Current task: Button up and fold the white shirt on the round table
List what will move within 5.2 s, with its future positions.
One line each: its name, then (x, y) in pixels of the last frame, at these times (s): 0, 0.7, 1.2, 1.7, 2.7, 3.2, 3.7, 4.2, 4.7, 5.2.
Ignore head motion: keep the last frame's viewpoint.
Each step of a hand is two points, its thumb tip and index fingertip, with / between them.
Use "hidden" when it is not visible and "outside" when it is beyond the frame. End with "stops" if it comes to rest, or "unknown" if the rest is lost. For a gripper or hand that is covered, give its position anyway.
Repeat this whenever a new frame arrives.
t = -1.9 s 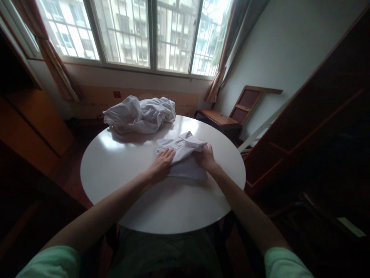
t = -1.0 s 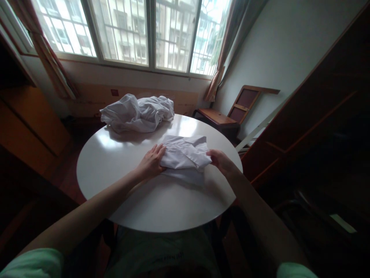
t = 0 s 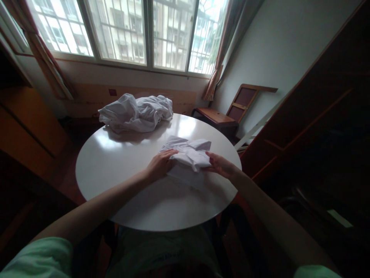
white collared button-up shirt: (188, 158) (182, 157) (184, 157) (185, 158) (185, 157) (184, 171) (186, 168) (185, 167) (183, 171) (186, 171)
left hand: (174, 160)/(179, 153) (196, 187)/(206, 183) unknown
right hand: (205, 153)/(201, 157) (197, 155)/(195, 153) (201, 162)/(199, 159) (203, 162)/(207, 158) (208, 166)/(211, 170) (210, 161)/(215, 157) (209, 156)/(212, 153) (205, 186)/(206, 176) (206, 185)/(204, 185) (203, 145)/(202, 148)

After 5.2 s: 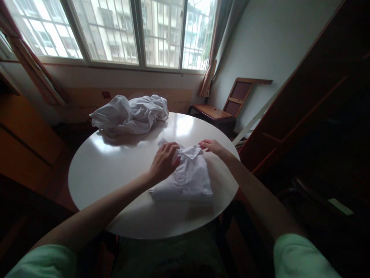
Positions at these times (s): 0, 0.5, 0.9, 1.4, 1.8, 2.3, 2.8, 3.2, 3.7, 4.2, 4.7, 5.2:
left hand: (179, 156)/(179, 149) (202, 179)/(200, 164) (202, 180)/(201, 168) (198, 146)/(194, 148) (197, 143)/(196, 148) (195, 139)/(196, 143) (198, 141)/(198, 143) (169, 134)/(169, 132) (167, 140)/(168, 143) (167, 146)/(168, 144) (162, 143)/(161, 142) (167, 145)/(165, 146)
right hand: (200, 144)/(199, 147) (193, 147)/(194, 149) (191, 146)/(195, 147) (201, 145)/(200, 147) (204, 152)/(202, 151) (200, 149)/(204, 154) (198, 148)/(199, 151) (199, 148)/(199, 148) (202, 143)/(201, 142) stops

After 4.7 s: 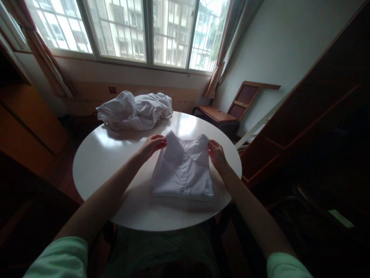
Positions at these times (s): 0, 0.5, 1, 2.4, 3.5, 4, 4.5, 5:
left hand: (166, 140)/(164, 139) (170, 142)/(168, 144) (173, 145)/(171, 143) (168, 142)/(168, 141) (172, 144)/(165, 133) (171, 145)/(169, 134) stops
right hand: (207, 142)/(206, 143) (206, 141)/(205, 142) (206, 141)/(205, 142) (207, 144)/(206, 145) (198, 149)/(200, 150) (200, 150)/(201, 147) (200, 147)/(201, 148) (200, 150)/(205, 148)

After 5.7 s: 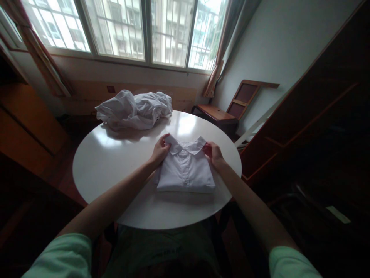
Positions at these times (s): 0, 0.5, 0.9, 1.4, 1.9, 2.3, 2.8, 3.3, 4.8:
left hand: (171, 145)/(170, 134) (171, 145)/(170, 134) (171, 145)/(170, 133) (167, 143)/(165, 138) (164, 144)/(164, 140) (178, 153)/(176, 144) (179, 150)/(174, 144) (179, 153)/(186, 149) (178, 153)/(180, 145)
right hand: (205, 143)/(205, 145) (201, 146)/(204, 146) (202, 147)/(206, 143) (200, 149)/(203, 144) (200, 148)/(202, 145) (198, 147)/(194, 148) (190, 151)/(189, 147) stops

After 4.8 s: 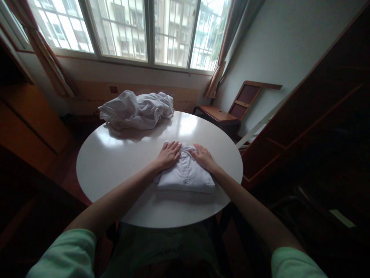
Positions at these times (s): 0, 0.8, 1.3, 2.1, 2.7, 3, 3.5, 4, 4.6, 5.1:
left hand: (179, 153)/(182, 145) (170, 169)/(168, 170) (166, 184)/(160, 185) (160, 181)/(160, 180) (160, 180)/(161, 179) (160, 179)/(160, 178) (160, 179)/(160, 178) (159, 178)/(158, 181) (158, 174)/(157, 180) (158, 172)/(155, 175)
right hand: (190, 151)/(192, 145) (190, 151)/(192, 146) (190, 151)/(192, 147) (213, 186)/(205, 185) (208, 188)/(203, 181) (205, 179)/(209, 174) (201, 179)/(199, 179) (203, 180)/(200, 178) (205, 179)/(209, 175) (207, 179)/(206, 188)

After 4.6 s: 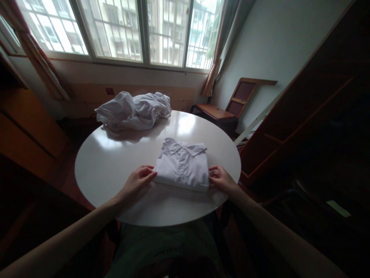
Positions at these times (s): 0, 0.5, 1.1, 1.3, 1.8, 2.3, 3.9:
white collared button-up shirt: (183, 164) (182, 164) (181, 165) (182, 164) (182, 164) (182, 163) (204, 130)
left hand: (157, 174)/(156, 179) (156, 172)/(154, 175) (158, 177)/(153, 182) (158, 177)/(153, 182) (157, 176)/(153, 182) (176, 196)/(187, 179) (135, 131)/(128, 127)
right hand: (204, 177)/(208, 173) (205, 176)/(205, 185) (201, 181)/(204, 190) (207, 172)/(208, 176) (174, 171)/(169, 161) (176, 169)/(170, 162) (198, 144)/(195, 143)

